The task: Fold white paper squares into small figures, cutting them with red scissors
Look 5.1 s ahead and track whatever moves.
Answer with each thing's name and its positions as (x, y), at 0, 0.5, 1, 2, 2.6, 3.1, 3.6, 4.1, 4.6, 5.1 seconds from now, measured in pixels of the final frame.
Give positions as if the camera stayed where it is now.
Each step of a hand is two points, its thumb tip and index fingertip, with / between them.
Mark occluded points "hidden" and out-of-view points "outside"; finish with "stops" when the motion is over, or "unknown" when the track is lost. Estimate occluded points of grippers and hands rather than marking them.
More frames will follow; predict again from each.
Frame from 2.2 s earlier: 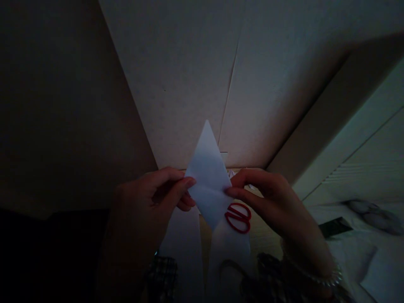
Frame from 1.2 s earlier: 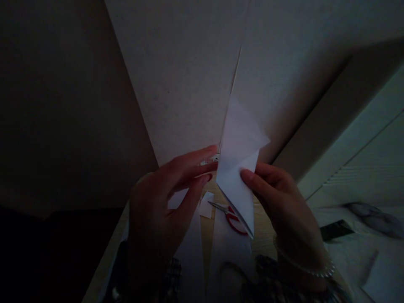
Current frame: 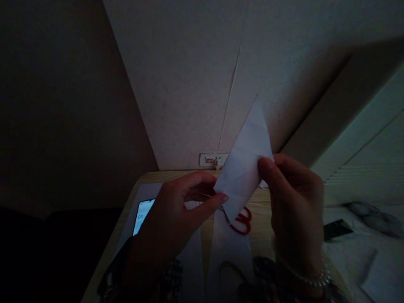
folded white paper sheet: (244, 162) (234, 174) (233, 174) (224, 199) (225, 189) (218, 182) (224, 194) (226, 193) (229, 193) (232, 193)
left hand: (226, 193)/(225, 190) (214, 176)/(213, 177) (211, 173)/(209, 178) (214, 186)/(219, 194) (214, 185)/(214, 164) (229, 180)/(218, 168) (231, 185)/(221, 179) (227, 179)/(217, 176) (213, 170)/(208, 177) (200, 163)/(208, 170)
right hand: (256, 157)/(253, 171) (235, 179)/(235, 182) (232, 179)/(238, 188) (232, 185)/(233, 183) (228, 189)/(235, 200) (221, 189)/(230, 200) (231, 178)/(236, 190) (235, 176)/(241, 190) (238, 177)/(246, 191) (243, 176)/(250, 190)

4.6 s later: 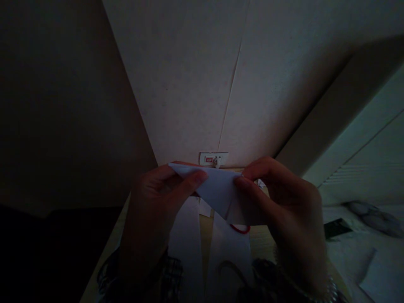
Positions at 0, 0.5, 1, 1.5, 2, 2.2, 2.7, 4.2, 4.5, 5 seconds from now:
folded white paper sheet: (225, 192) (228, 192) (229, 188) (230, 177) (231, 178) (232, 179) (233, 179) (213, 193) (212, 204) (211, 205)
left hand: (209, 169)/(204, 176) (196, 161)/(203, 168) (202, 165)/(209, 172) (232, 204)/(232, 196) (228, 204)/(227, 199) (227, 205)/(226, 195) (220, 189)/(222, 200) (216, 162)/(209, 167) (192, 154)/(190, 169) (177, 150)/(176, 157)
right hand: (235, 176)/(242, 190) (240, 174)/(247, 189) (241, 173)/(247, 189) (246, 164)/(251, 180) (247, 164)/(253, 180) (248, 164)/(253, 180) (250, 165)/(254, 180) (227, 176)/(241, 196) (224, 179)/(238, 198) (222, 182)/(236, 201)

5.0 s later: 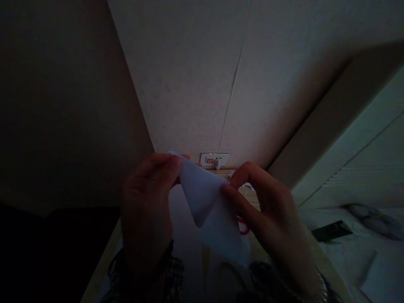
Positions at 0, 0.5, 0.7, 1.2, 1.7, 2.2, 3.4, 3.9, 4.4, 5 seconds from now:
folded white paper sheet: (211, 206) (217, 190) (212, 187) (213, 193) (207, 193) (201, 193) (201, 195) stops
red-handled scissors: (242, 226) (242, 226) (242, 226) (242, 226) (242, 226) (234, 216) hidden hidden hidden hidden
left hand: (180, 154)/(179, 162) (230, 185)/(216, 170) (227, 180)/(215, 172) (225, 192)/(212, 155) (212, 189)/(222, 160) (210, 191)/(217, 163) (212, 198)/(216, 163) stops
right hand: (221, 185)/(234, 202) (232, 175)/(240, 192) (229, 177)/(238, 193) (233, 185)/(243, 203) (234, 207)/(231, 207) (232, 211)/(232, 202) (272, 245)/(250, 219) (260, 252)/(223, 228) unknown

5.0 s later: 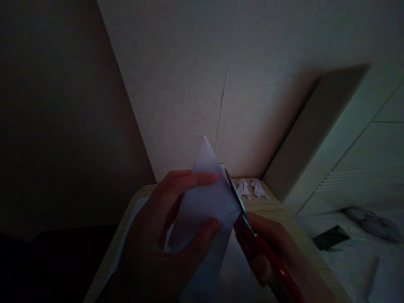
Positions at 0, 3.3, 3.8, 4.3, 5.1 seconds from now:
red-handled scissors: (252, 236) hidden (246, 230) (239, 221) (236, 211)
left hand: (212, 213)/(215, 182) (212, 217)/(223, 185) (211, 216)/(221, 184) (211, 222)/(221, 187) (212, 226)/(219, 179)

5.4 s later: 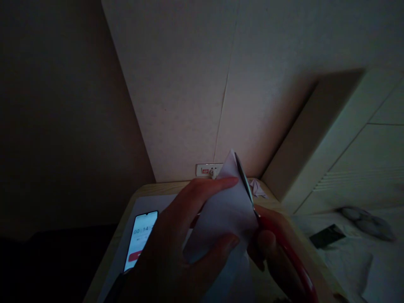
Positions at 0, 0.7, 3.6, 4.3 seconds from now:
folded white paper sheet: (224, 221) (226, 223) (207, 219) (206, 219)
left hand: (227, 227)/(233, 185) (225, 235)/(238, 189) (221, 214)/(209, 178) (220, 215)/(206, 178)

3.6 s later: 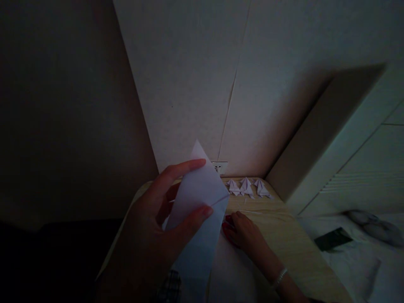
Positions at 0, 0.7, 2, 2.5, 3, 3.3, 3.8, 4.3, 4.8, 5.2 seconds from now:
folded white paper sheet: (199, 204) (199, 204) (197, 203) (196, 204) (203, 204) (212, 208) (215, 211) (212, 211) (225, 199) (225, 190)
red-handled scissors: hidden hidden (228, 228) (230, 228) (237, 225) stops
left hand: (213, 200)/(203, 167) (212, 201)/(201, 168) (212, 196)/(201, 165) (211, 201)/(202, 166) (211, 205)/(215, 176) (219, 213)/(220, 165) (222, 213)/(220, 165) (222, 211)/(212, 160) (214, 190)/(199, 161) (206, 183)/(200, 169)

